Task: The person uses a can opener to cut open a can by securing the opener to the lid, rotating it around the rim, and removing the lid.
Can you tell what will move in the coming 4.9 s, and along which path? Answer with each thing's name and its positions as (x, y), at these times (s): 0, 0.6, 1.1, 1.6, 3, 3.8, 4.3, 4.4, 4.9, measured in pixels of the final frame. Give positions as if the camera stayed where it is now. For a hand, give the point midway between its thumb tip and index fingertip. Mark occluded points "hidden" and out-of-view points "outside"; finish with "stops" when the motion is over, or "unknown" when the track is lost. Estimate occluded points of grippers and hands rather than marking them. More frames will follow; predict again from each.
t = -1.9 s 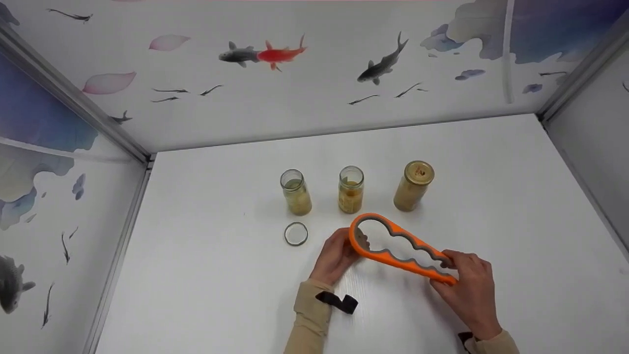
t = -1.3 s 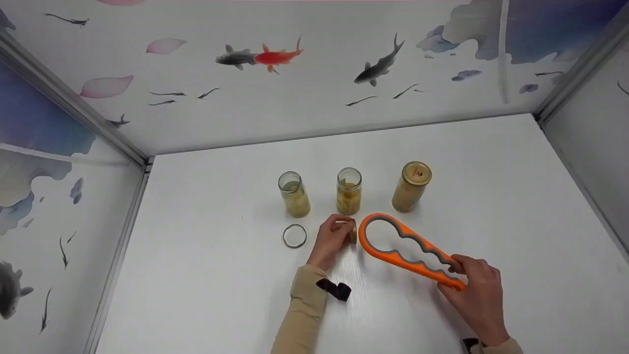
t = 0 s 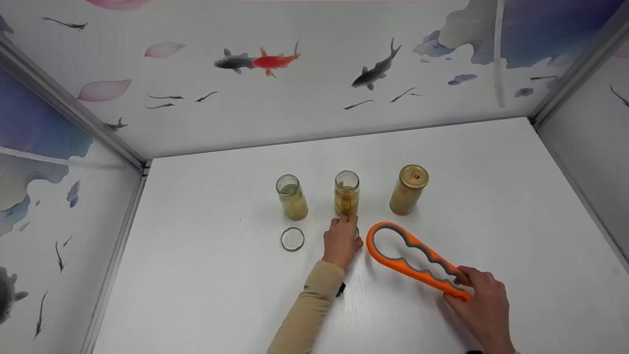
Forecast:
orange jar opener with gray grip: (418, 261) (420, 262) (429, 257) (443, 257) (466, 247) (472, 231) (469, 219) (461, 220) (430, 220)
gold metal jar lid: (414, 177) (414, 177) (414, 177) (414, 177) (412, 179) (403, 190) (399, 201) (397, 204) (395, 213)
glass jar of yellow fruit: (407, 193) (407, 193) (407, 193) (407, 193) (407, 193) (398, 203) (394, 214) (393, 217) (389, 227)
left hand: (362, 231) (364, 229) (377, 226) (386, 221) (411, 197) (407, 207) (405, 217) (404, 218) (400, 227)
right hand: (454, 280) (456, 282) (465, 279) (478, 280) (500, 276) (503, 262) (501, 249) (494, 248) (469, 243)

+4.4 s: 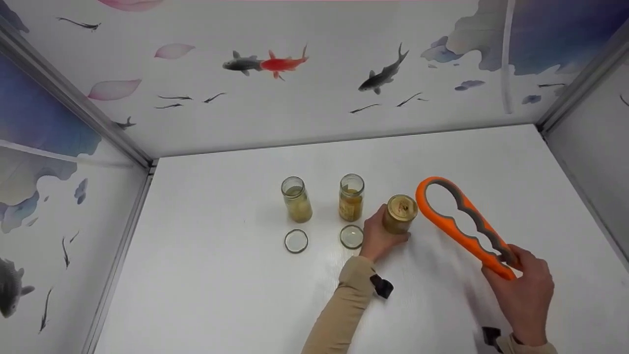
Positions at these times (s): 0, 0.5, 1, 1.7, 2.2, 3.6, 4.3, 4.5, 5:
orange jar opener with gray grip: (466, 226) (435, 225) (408, 233) (397, 238) (397, 241) (428, 223) (450, 223) stops
gold metal jar lid: (402, 208) (400, 217) (396, 230) (392, 234) (391, 239) (427, 224) (449, 224) stops
glass jar of yellow fruit: (397, 221) (394, 232) (390, 244) (386, 251) (384, 255) (397, 249) (402, 236) (401, 228) (406, 215)
left hand: (408, 223) (405, 232) (402, 245) (399, 251) (395, 256) (410, 255) (412, 241) (411, 235) (415, 224)
right hand: (499, 256) (474, 250) (450, 251) (434, 254) (434, 262) (474, 239) (495, 246) stops

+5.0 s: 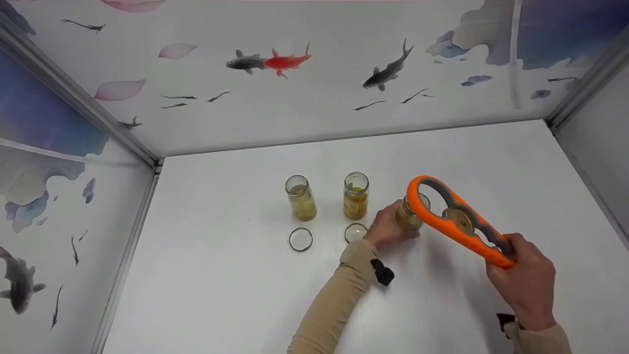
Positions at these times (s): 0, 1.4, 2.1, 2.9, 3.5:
orange jar opener with gray grip: (460, 221) (461, 232) (457, 236) (435, 244) (423, 243)
gold metal jar lid: (458, 222) (458, 232) (455, 236) (433, 243) (421, 243)
glass jar of yellow fruit: (411, 213) (414, 189) stops
left hand: (420, 222) (413, 200) (410, 215) (422, 237) (421, 232)
right hand: (500, 248) (498, 260) (494, 263) (472, 265) (461, 264)

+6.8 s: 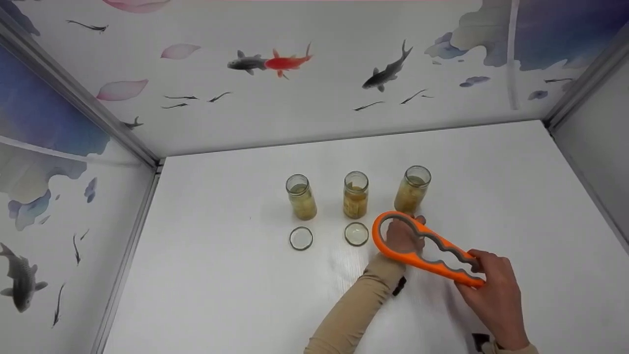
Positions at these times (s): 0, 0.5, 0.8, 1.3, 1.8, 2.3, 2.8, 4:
orange jar opener with gray grip: (428, 250) (427, 251) (427, 249) (429, 248) (423, 255) (400, 266) (375, 276) hidden
right hand: (465, 266) (463, 267) (464, 266) (466, 266) (461, 270) (436, 276) (411, 280) unknown

